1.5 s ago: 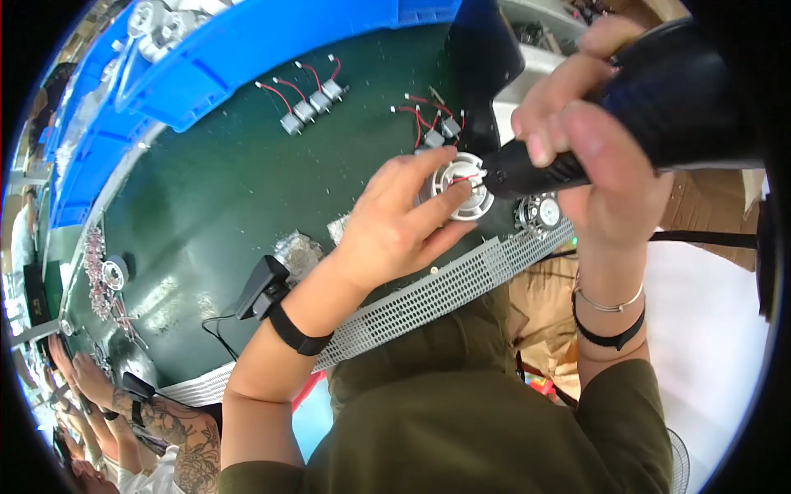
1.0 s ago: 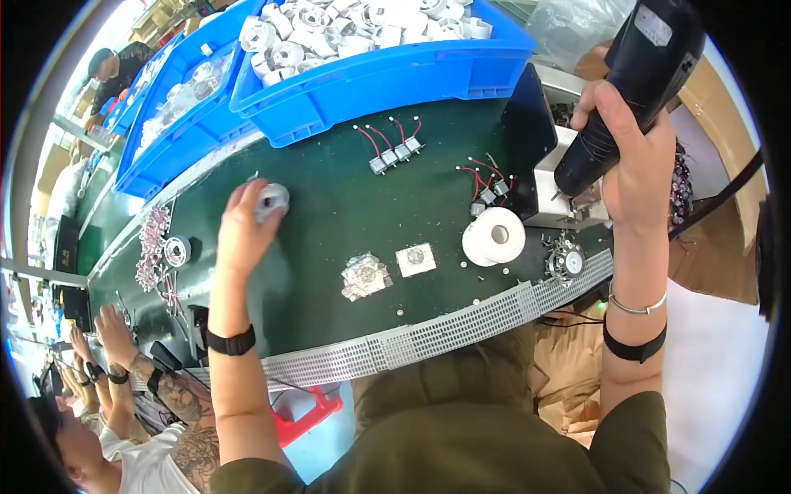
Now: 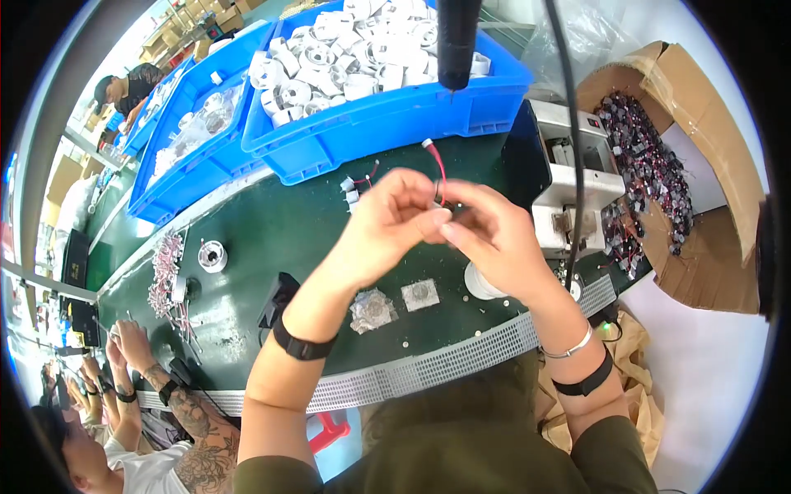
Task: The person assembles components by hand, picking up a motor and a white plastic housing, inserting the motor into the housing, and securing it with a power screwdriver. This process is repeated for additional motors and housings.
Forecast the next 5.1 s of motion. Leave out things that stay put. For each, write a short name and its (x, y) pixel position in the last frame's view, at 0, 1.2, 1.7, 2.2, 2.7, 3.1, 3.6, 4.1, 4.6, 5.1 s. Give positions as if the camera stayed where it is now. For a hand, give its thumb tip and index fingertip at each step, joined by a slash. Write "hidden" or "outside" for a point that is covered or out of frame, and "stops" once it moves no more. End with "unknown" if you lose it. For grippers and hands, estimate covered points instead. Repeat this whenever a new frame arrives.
black power screwdriver: (457, 37) (457, 37) (457, 37) (457, 37) (457, 37) (482, 63) (663, 205) (652, 210) (630, 234) (589, 206)
round white plastic housing: hidden (364, 115) (495, 269) (497, 271) (498, 268) (503, 272) (490, 269) (491, 273) (492, 270) (501, 270)
small motor with red wire: (441, 203) (434, 274) (544, 233) (511, 272) (501, 266) (503, 272) (490, 269) (490, 272) (494, 271) (502, 269)
left hand: (434, 205)/(432, 190) (375, 133)/(364, 94) (499, 297)/(498, 235) (501, 300)/(500, 239) (498, 298)/(500, 236) (492, 298)/(509, 272) (480, 290)/(494, 271) (478, 292)/(495, 273) (488, 297)/(497, 273) (497, 296)/(501, 273)
right hand: (447, 230)/(443, 202) (441, 281)/(430, 256) (545, 250)/(545, 221) (524, 280)/(519, 262) (535, 271)/(511, 253) outside (652, 172)/(659, 133) (638, 183)/(650, 147) (677, 200)/(653, 217) (572, 159)/(571, 103)

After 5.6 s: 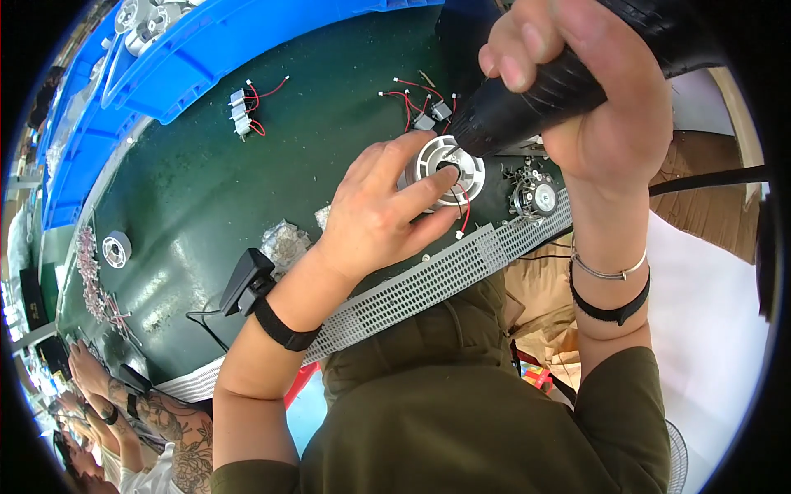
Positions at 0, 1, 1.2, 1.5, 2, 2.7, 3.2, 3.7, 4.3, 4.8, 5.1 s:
black power screwdriver: (575, 72) (549, 9) outside outside outside outside outside outside outside outside (657, 43)
round white plastic housing: (449, 172) (221, 138) (170, 163) (175, 181) stops
round white plastic housing: hidden hidden hidden hidden hidden (436, 173) (452, 174) (446, 164) (438, 173) (447, 174) (438, 169)
small motor with red wire: (449, 172) (220, 139) (170, 165) (171, 169) (172, 176) (174, 185) stops
small motor with red wire: hidden hidden hidden hidden hidden (504, 102) (484, 135) (509, 121) (446, 171) (447, 174) (436, 170)
left hand: (444, 207)/(447, 176) (240, 148)/(211, 120) (185, 167)/(163, 144) (167, 36)/(154, 20) outside (450, 213)/(427, 124) (459, 212)/(447, 120) (451, 204)/(430, 129) (442, 217)/(441, 127) (440, 212)/(450, 176) (433, 205)/(443, 171)

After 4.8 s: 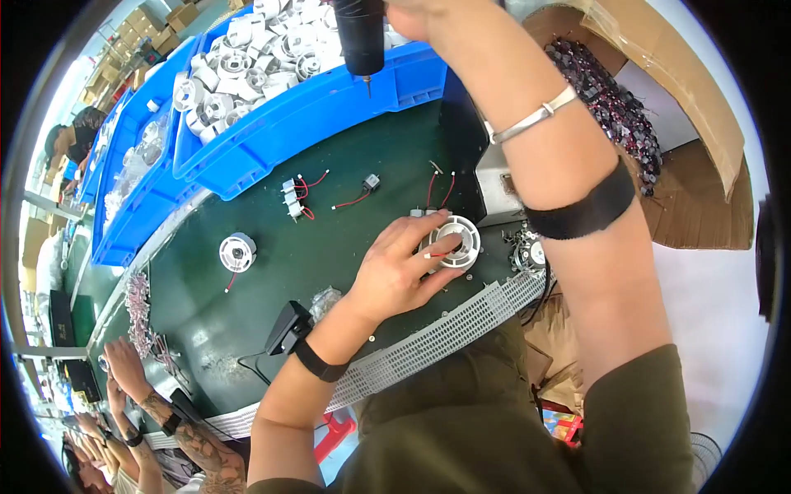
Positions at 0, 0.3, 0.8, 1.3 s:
black power screwdriver: (361, 35) (584, 98) (609, 148) (590, 168)
right hand: outside (597, 8)/outside (594, 113)/(595, 73) (648, 122)/(607, 51)

